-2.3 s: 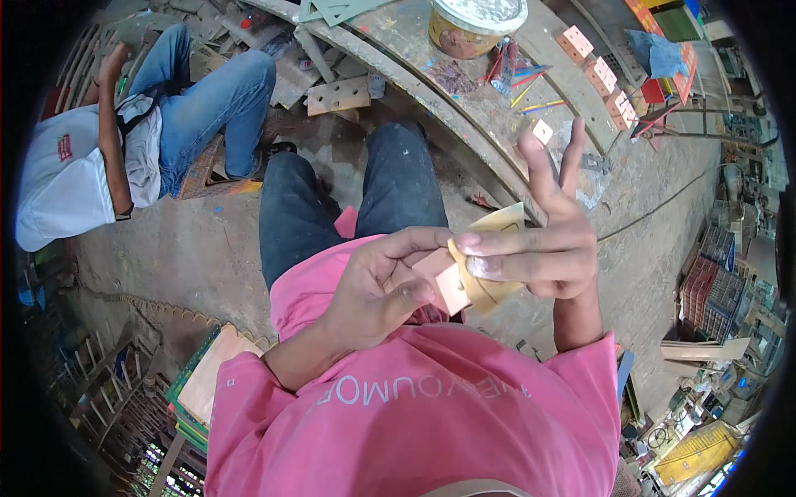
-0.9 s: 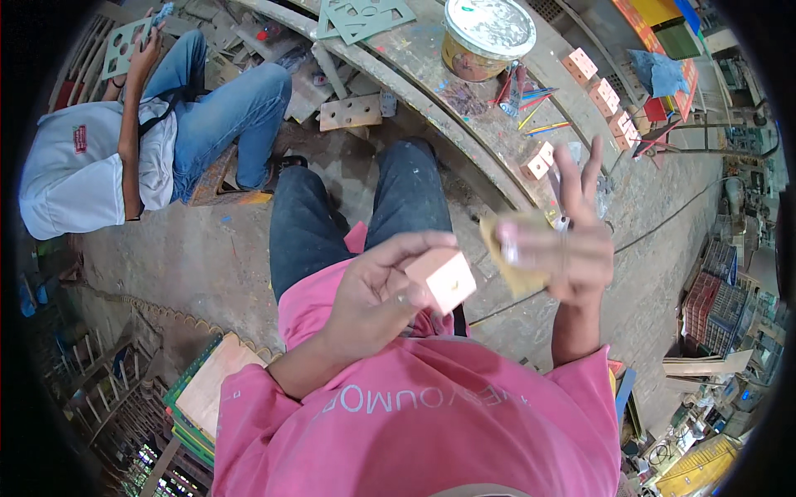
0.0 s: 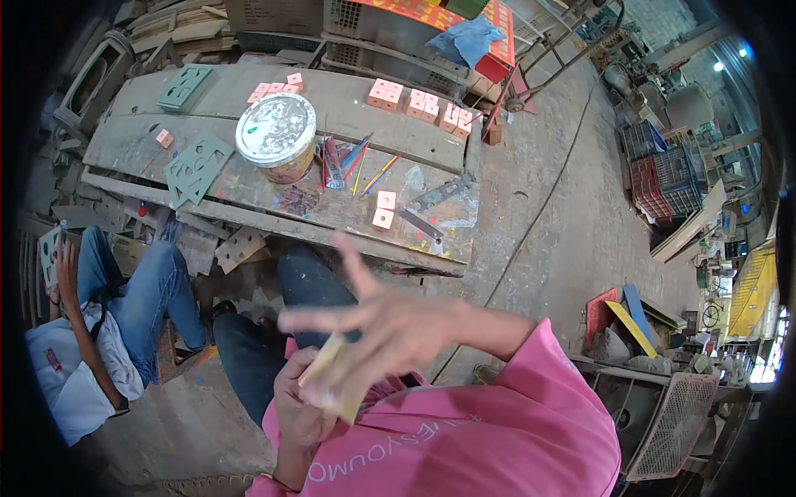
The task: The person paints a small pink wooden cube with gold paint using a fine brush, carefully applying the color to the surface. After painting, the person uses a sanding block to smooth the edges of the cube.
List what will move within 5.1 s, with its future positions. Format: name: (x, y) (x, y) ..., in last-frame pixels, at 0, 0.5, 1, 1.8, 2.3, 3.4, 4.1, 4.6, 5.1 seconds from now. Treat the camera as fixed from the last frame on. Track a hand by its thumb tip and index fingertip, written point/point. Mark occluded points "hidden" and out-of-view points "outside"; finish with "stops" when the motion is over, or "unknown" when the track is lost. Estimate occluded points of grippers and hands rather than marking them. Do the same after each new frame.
small pink wooden cube: (322, 380) (323, 384) (294, 373) (314, 373) (319, 380) (309, 380) (311, 384) (310, 382) (305, 375)
folded yellow sandpaper: (333, 378) (336, 370) (343, 314) (316, 325) (335, 401) (324, 352) (329, 362) (334, 290) (343, 325)
left hand: (326, 390)/(324, 345) (329, 401)/(334, 348) (294, 387)/(292, 329) (313, 393)/(316, 345) (317, 400)/(317, 346) (301, 394)/(315, 344) (295, 398)/(319, 347) (290, 398)/(311, 341) (284, 383)/(309, 332)
right hand: (355, 382)/(344, 404) (346, 382)/(336, 393) (357, 309)/(333, 313) (340, 336)/(323, 341) (347, 395)/(329, 402) (334, 355)/(322, 365) (334, 376)/(333, 383) (354, 289)/(332, 300) (357, 323)/(335, 329)

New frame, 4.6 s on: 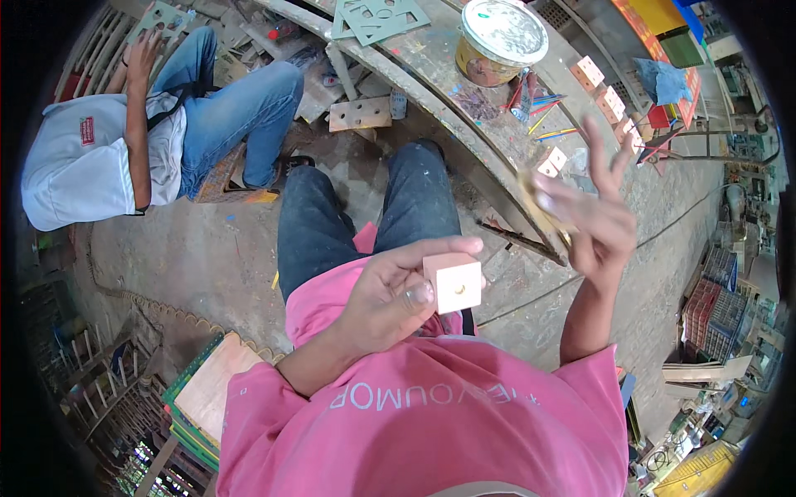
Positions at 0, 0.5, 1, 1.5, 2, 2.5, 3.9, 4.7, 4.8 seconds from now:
small pink wooden cube: (453, 282) (449, 272) (446, 256) (452, 268) (458, 280) (450, 277) hidden (436, 282) (438, 278)
folded yellow sandpaper: (542, 205) (527, 243) (459, 287) (460, 292) (473, 313) (495, 275) (479, 284) (523, 193) (524, 253)
left hand: (429, 289)/(467, 239) (438, 270)/(467, 229) (436, 270)/(456, 229) (447, 291)/(463, 242) (451, 306)/(472, 246) (459, 302)/(455, 229) (450, 311)/(471, 257) (417, 306)/(451, 235) (431, 299)/(448, 230)
right hand: (562, 216)/(534, 213) (542, 249)/(516, 242) (515, 253)/(474, 250) (487, 295)/(460, 294) (508, 277)/(475, 279) (508, 274)/(483, 268) (497, 304)/(463, 309) (537, 237)/(505, 226) (536, 260)/(500, 249)

